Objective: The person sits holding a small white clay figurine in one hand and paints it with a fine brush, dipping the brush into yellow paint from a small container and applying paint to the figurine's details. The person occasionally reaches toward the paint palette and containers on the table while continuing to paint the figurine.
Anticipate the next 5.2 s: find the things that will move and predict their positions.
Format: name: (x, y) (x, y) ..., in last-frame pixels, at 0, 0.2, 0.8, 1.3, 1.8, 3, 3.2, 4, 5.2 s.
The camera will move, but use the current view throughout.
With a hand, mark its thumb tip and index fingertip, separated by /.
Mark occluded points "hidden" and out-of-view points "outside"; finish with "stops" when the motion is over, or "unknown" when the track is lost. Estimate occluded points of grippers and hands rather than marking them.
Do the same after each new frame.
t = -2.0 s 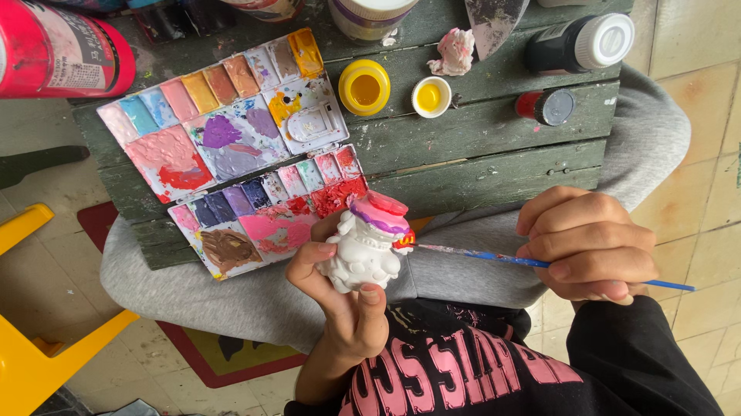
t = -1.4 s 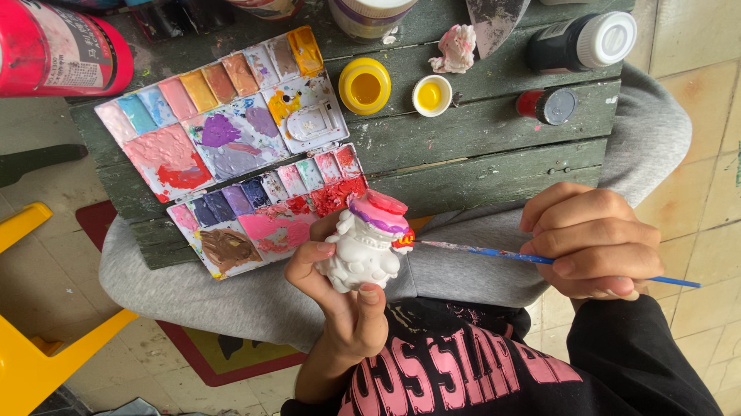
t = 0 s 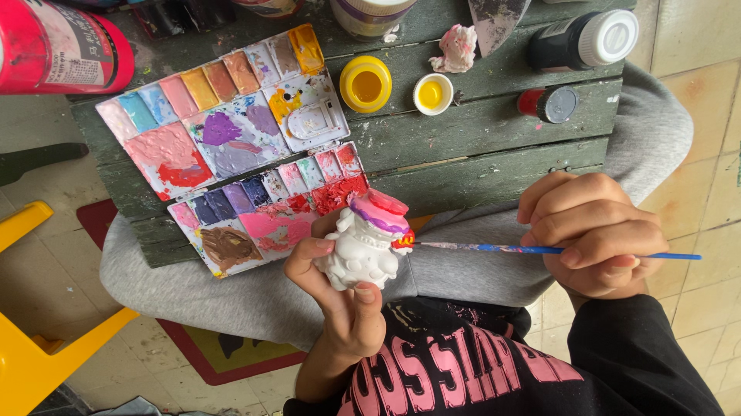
white clay figurine with pink hat: (365, 240) (365, 240) (365, 240) (365, 241) (365, 241) (367, 242) (368, 241) (366, 240) (379, 246)
fine blue paintbrush: (553, 250) (554, 251) (554, 248) (555, 248) (563, 251) (550, 262) (557, 256) (574, 255) (524, 110)
left hand: (370, 282)/(327, 238) (371, 280)/(326, 238) (369, 280)/(326, 240) (367, 281)/(326, 240) (370, 282)/(325, 239) (375, 282)/(329, 241) (375, 282)/(329, 241) (375, 281)/(329, 237) (387, 261)/(356, 208)
right hand: (637, 271)/(573, 254) (639, 268)/(576, 253) (633, 272)/(574, 251) (634, 271)/(575, 251) (644, 271)/(584, 251) (620, 289)/(554, 266) (637, 285)/(577, 257) (673, 280)/(610, 256) (548, 102)/(527, 101)

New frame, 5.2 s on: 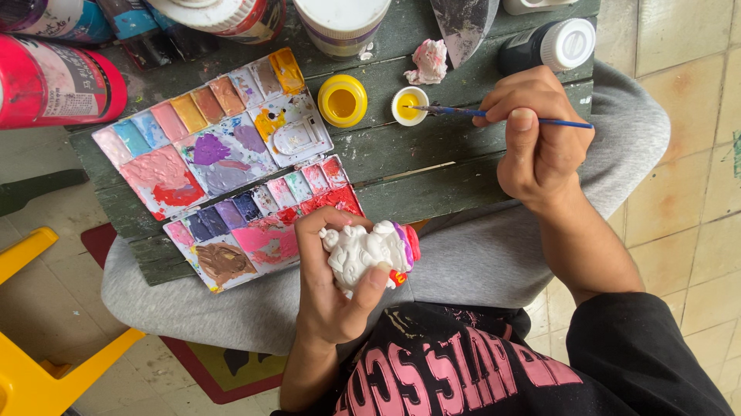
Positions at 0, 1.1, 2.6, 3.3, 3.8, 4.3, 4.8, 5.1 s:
white clay figurine with pink hat: (370, 254) (358, 248) (346, 245) stops
fine blue paintbrush: (500, 116) (578, 276) (516, 292) stops
left hand: (379, 268)/(347, 218) (353, 255)/(329, 212) (346, 281)/(298, 238) (350, 285)/(299, 240) stops
right hand: (522, 106)/(503, 106) (699, 289)/(617, 270) (588, 346)/(538, 293) (588, 348)/(535, 292) (582, 349)/(531, 292) (588, 348)/(536, 293) (579, 344)/(528, 290) (583, 343)/(534, 293)

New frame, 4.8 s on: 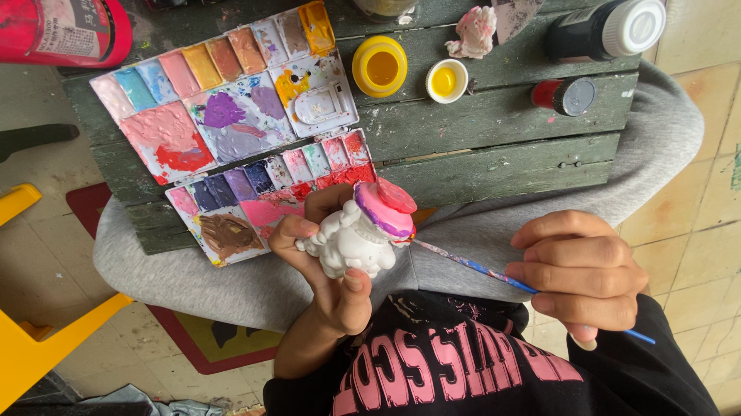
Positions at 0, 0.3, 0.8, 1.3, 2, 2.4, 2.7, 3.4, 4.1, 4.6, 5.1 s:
white clay figurine with pink hat: (361, 230) (361, 231) (362, 231) (362, 231) (363, 231) (364, 231) (363, 231) (363, 232) (363, 231) (365, 235) (408, 261)
fine blue paintbrush: (530, 289) (533, 288) (534, 293) (532, 293) (536, 290) (534, 293) (532, 291) (536, 292) (540, 291) (582, 293) (621, 260)
left hand: (361, 273)/(309, 217) (361, 273)/(309, 219) (362, 274)/(310, 219) (363, 272)/(311, 219) (367, 270)/(312, 218) (364, 272)/(312, 219) (364, 272)/(313, 222) (363, 272)/(312, 221) (363, 273)/(311, 219) (358, 259)/(323, 209) (407, 259)/(404, 222)
right hand: (594, 345)/(543, 287) (598, 344)/(549, 290) (605, 352)/(552, 292) (600, 350)/(548, 289) (604, 348)/(553, 289) (601, 351)/(549, 290) (599, 347)/(543, 286) (605, 348)/(552, 286) (611, 349)/(559, 290) (697, 340)/(618, 296) outside/(675, 258)

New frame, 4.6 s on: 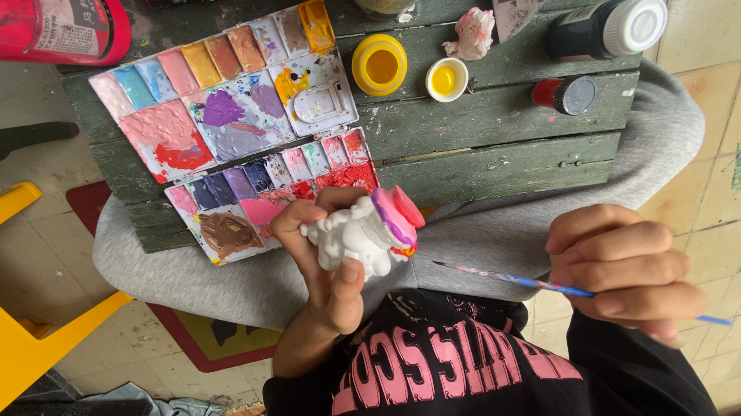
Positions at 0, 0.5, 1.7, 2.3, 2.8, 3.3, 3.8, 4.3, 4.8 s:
white clay figurine with pink hat: (365, 233) (407, 259) (427, 241) (355, 194) (327, 188) (383, 209) (367, 184) (339, 190) (333, 194)
fine blue paintbrush: (581, 292) (621, 259) (658, 170) (552, 100) (584, 106) outside hidden outside (546, 76)
left hand: (358, 258)/(322, 208) (406, 258)/(404, 220) (448, 249)/(429, 204) (347, 210)/(333, 159) (317, 211)/(303, 151) (376, 213)/(375, 174) (359, 179)/(359, 143) (324, 189)/(328, 147) (319, 197)/(322, 157)
right hand: (696, 340)/(618, 295) outside/(675, 257) outside/(712, 162) (583, 88)/(565, 85) (644, 104)/(601, 96) outside unknown

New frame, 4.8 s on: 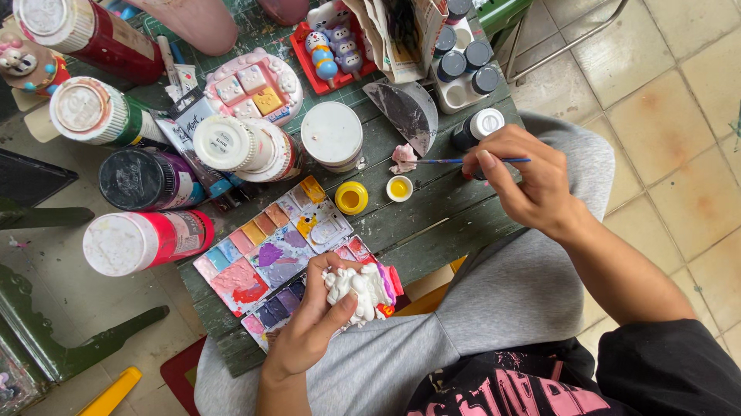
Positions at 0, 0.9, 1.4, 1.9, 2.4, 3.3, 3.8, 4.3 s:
white clay figurine with pink hat: (361, 291) (362, 293) (362, 275) (350, 279) (356, 281) (344, 281) (343, 280) (360, 282)
fine blue paintbrush: (469, 161) (465, 187) (461, 190) (461, 188) (462, 192) (473, 200) (496, 210) (496, 198)
left hand: (350, 297)/(345, 266) (350, 297)/(344, 265) (319, 264)/(355, 253) (315, 256)/(363, 267) (344, 305)/(322, 271) (336, 308)/(311, 272) (335, 304)/(309, 270) (352, 304)/(326, 262)
right hand: (484, 152)/(475, 160) (468, 200)/(462, 183) (461, 192)/(463, 185) (464, 193)/(465, 186) (461, 195)/(466, 193) (470, 201)/(474, 194) (497, 214)/(504, 204) (514, 214)/(517, 202)

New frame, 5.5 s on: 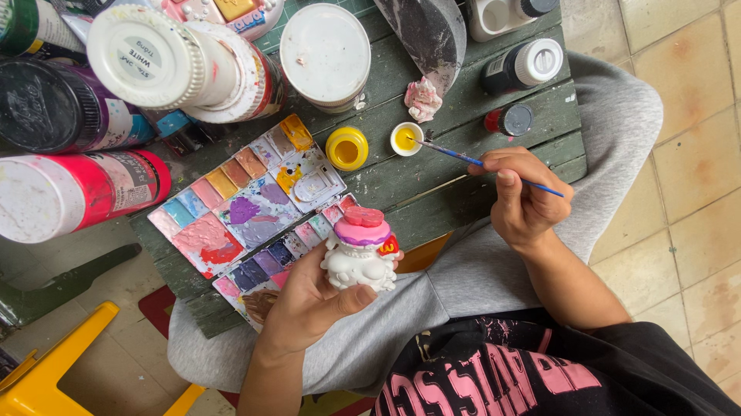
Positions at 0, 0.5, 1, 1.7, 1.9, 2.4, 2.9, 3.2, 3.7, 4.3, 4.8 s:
fine blue paintbrush: (486, 165) (491, 162) (491, 161) (496, 163) (549, 218) (510, 265) (503, 264) (510, 269) (503, 267) (501, 274) (502, 277)
left hand: (369, 295)/(373, 239) (376, 278)/(365, 226) (377, 277)/(362, 225) (371, 275)/(359, 223) (369, 275)/(357, 224) (373, 283)/(355, 225) (374, 285)/(355, 226) (375, 284)/(355, 227) (374, 285)/(356, 227) (371, 284)/(357, 229) (365, 281)/(360, 231)
right hand: (507, 167)/(497, 162) (520, 166)/(506, 161) (514, 162)/(503, 157) (526, 170)/(513, 163) (598, 234)/(568, 219) (555, 288)/(525, 260) (549, 289)/(519, 259) (553, 291)/(521, 261) (549, 296)/(517, 266) (542, 301)/(515, 272) (543, 304)/(512, 274)

